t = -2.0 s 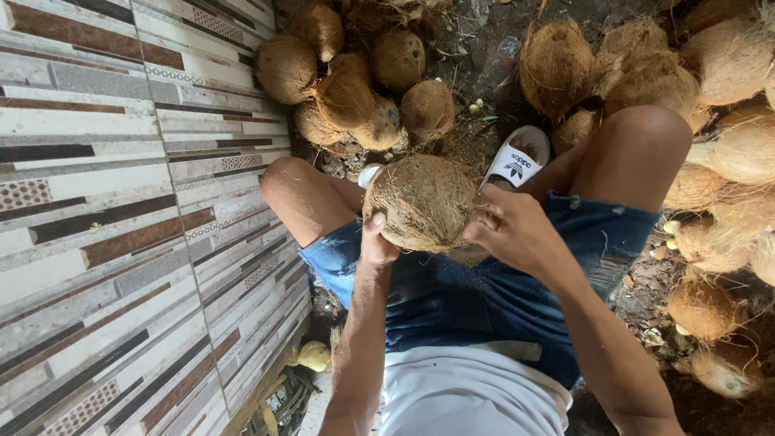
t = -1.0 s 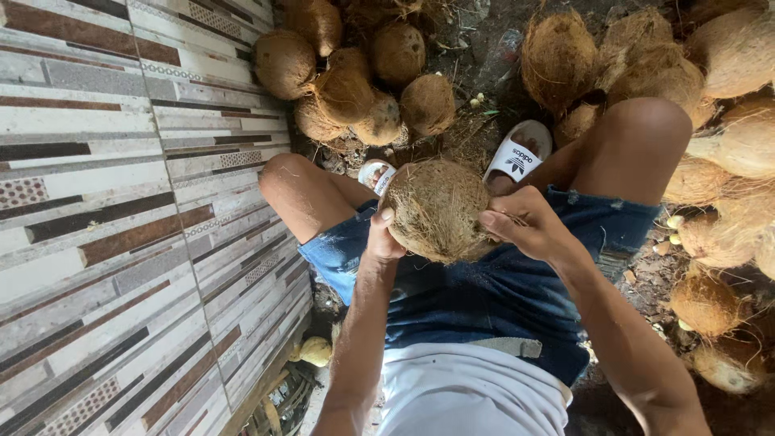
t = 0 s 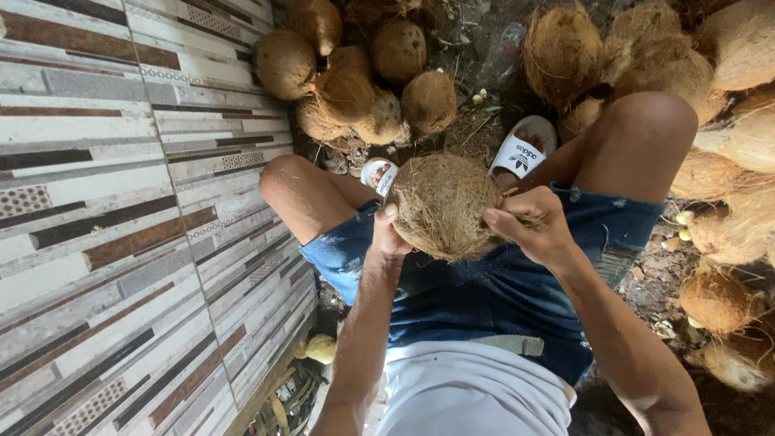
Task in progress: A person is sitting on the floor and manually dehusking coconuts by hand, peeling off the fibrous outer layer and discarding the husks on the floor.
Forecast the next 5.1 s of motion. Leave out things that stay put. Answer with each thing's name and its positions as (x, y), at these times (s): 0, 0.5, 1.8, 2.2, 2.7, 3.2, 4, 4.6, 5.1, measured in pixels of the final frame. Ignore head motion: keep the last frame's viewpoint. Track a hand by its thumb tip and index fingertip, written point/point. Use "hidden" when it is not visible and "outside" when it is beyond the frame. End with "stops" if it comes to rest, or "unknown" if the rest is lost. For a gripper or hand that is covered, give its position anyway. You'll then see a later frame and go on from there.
fibrous brown coconut: (444, 206) (450, 200) (430, 193) (423, 194) (415, 194) (421, 192) (415, 200) (401, 191) (408, 202)
long strip of coconut husk: (515, 219) (522, 213) (518, 189) (512, 184) (525, 181) (538, 172) (501, 174) (532, 140) (540, 141)
left hand: (388, 203)/(418, 180) (395, 196)/(418, 175) (361, 212)/(364, 192) (383, 203)/(380, 184) (390, 188)/(382, 173) (376, 188)/(384, 172) (386, 177)/(431, 166) (407, 165)/(445, 167) (392, 163)/(444, 164)
right hand: (490, 216)/(516, 250) (511, 206)/(538, 244) (515, 171)/(524, 216) (529, 173)/(523, 215) (540, 170)/(514, 189) (470, 153)/(481, 191) (495, 157)/(495, 192) (451, 174)/(475, 213) (486, 168)/(493, 186)

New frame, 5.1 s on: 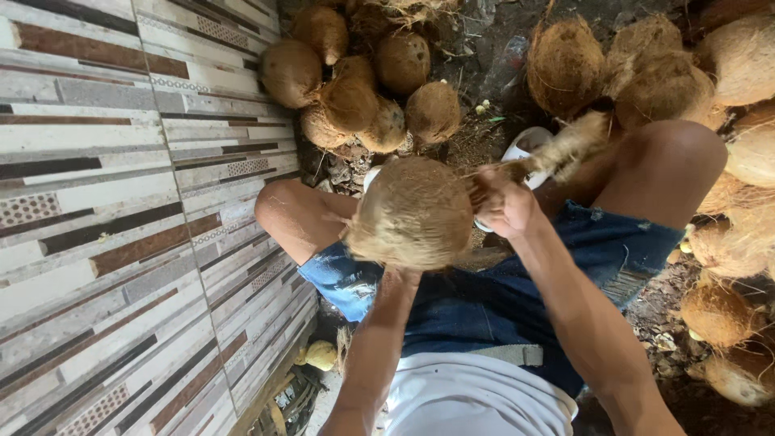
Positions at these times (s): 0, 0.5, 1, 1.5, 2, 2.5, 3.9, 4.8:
fibrous brown coconut: (413, 213) (415, 213) (414, 213) (413, 218) (398, 204) (407, 160) (430, 169) (414, 149)
long strip of coconut husk: (545, 155) (546, 130) (506, 120) (566, 106) (502, 79) (479, 127) outside outside
left hand: (397, 174)/(449, 176) (385, 190)/(429, 191) (366, 194)/(409, 194) (357, 199)/(400, 196) (348, 201)/(390, 195) (366, 172)/(413, 161) (382, 177)/(394, 163) (362, 149)/(400, 126)
right hand: (491, 180)/(497, 198) (478, 163)/(466, 170) (495, 149)/(491, 166) (553, 117)/(528, 138) (530, 100)/(509, 132) (484, 123)/(491, 106) outside (411, 6)/outside

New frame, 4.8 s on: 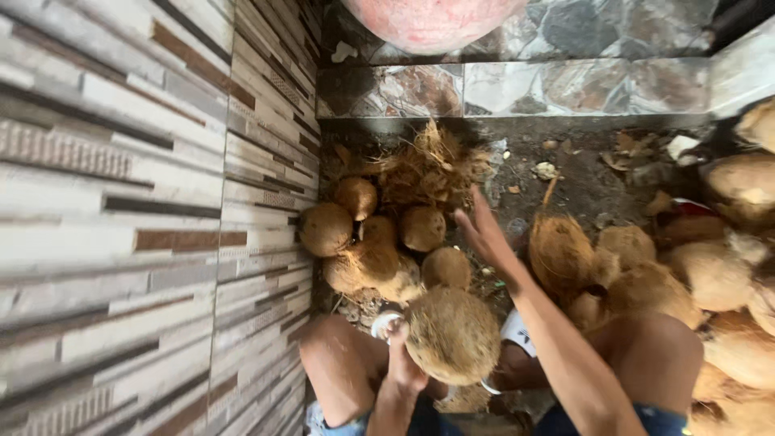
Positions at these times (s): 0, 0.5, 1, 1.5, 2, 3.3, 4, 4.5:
fibrous brown coconut: (452, 335) (470, 379) (490, 417) (478, 396) (475, 394) (484, 379) (484, 390) (488, 393)
left hand: (407, 334)/(435, 306) (422, 367)/(455, 346) (431, 422)/(483, 400) (438, 404)/(460, 377) (436, 396)/(457, 377) (462, 393)/(474, 372) (482, 403)/(453, 358) (490, 414)/(467, 369)
right hand: (457, 219)/(474, 191) outside/(492, 358) outside/(532, 415) outside/(545, 414) outside outside/(551, 429) outside (530, 424)/(529, 435)

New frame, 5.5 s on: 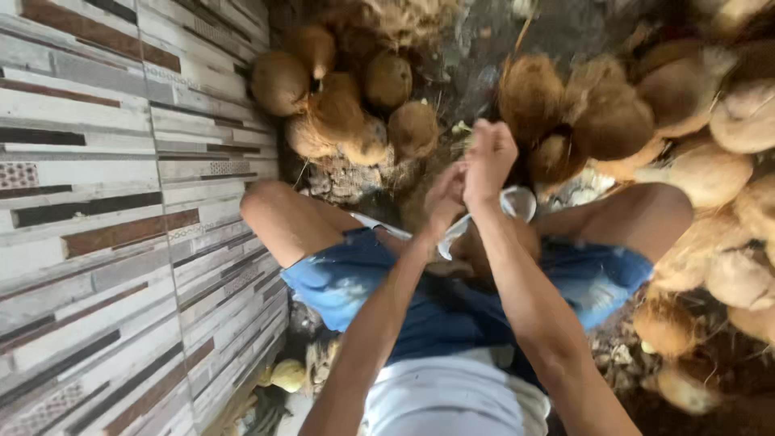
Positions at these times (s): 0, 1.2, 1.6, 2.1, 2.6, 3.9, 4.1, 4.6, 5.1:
fibrous brown coconut: (499, 248) (478, 174) (476, 149) (465, 195) (452, 213) (458, 217) (446, 214) (445, 211) (454, 216)
left hand: (473, 205)/(470, 163) (493, 171)/(463, 160) (483, 176)/(480, 152) (408, 189)/(440, 136) (411, 195)/(436, 190) (427, 186)/(450, 189) (410, 184)/(436, 186) (408, 181)/(430, 181) (416, 192)/(436, 196)
right hand: (477, 132)/(474, 151) (489, 168)/(488, 175) (519, 158)/(509, 158) (507, 217)/(492, 215) (520, 207)/(511, 198) (502, 191)/(504, 227) (564, 195)/(548, 224) (470, 229)/(468, 200) (527, 194)/(503, 211)

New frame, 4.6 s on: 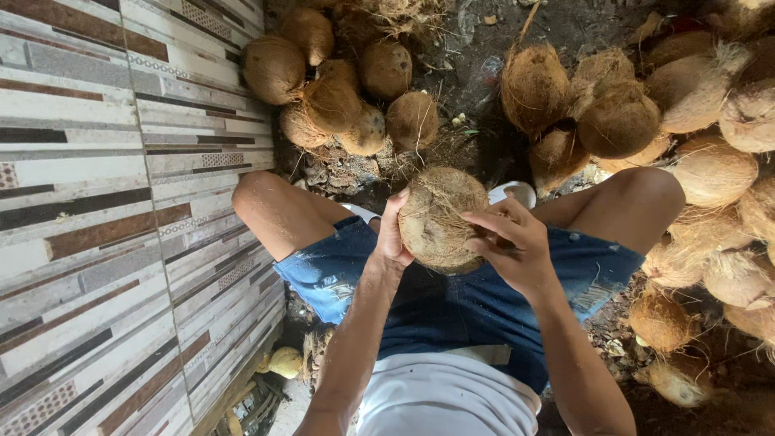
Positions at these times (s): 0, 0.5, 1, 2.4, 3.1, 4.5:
fibrous brown coconut: (444, 219) (452, 223) (449, 228) (445, 222) (466, 216) (447, 221)
left hand: (407, 189)/(430, 188) (415, 199)/(436, 202) (418, 198)/(443, 202) (405, 198)/(431, 195) (425, 209)/(458, 193) (420, 220)/(423, 192)
right hand: (469, 244)/(467, 215) (527, 210)/(503, 225) (476, 250)/(468, 233) (471, 216)/(488, 239) (499, 223)/(510, 250) (481, 230)/(509, 264)

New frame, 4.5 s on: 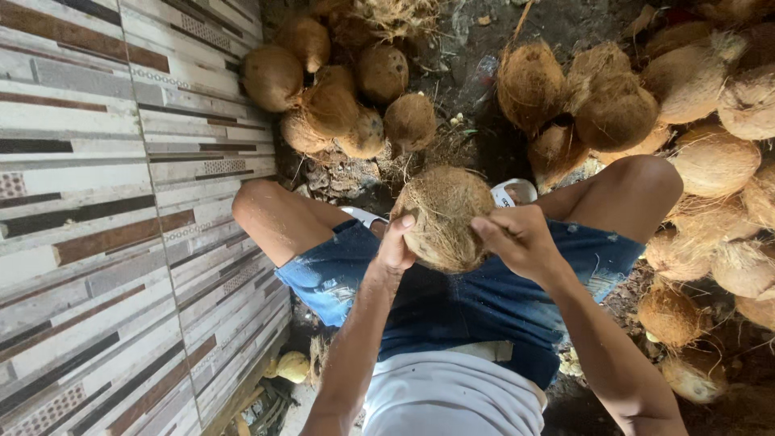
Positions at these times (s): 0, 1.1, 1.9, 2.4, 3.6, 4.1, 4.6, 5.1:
fibrous brown coconut: (444, 218) (439, 212) (435, 216) (437, 213) (420, 202) (430, 215) (420, 192) (434, 194)
small tuft of coconut husk: hidden hidden (519, 195) (512, 202) outside outside hidden hidden
left hand: (418, 219)/(421, 192) (400, 212)/(426, 201) (384, 213)/(420, 202) (398, 210)/(423, 200) (390, 207)/(412, 197) (409, 224)/(397, 207) (394, 194)/(404, 186) (399, 196)/(417, 189)
right hand: (476, 224)/(505, 257) (465, 222)/(493, 248) (532, 190)/(518, 234) (515, 206)/(511, 183) outside (376, 1)/(399, 6) (430, 74)/(428, 72) (483, 177)/(473, 172)

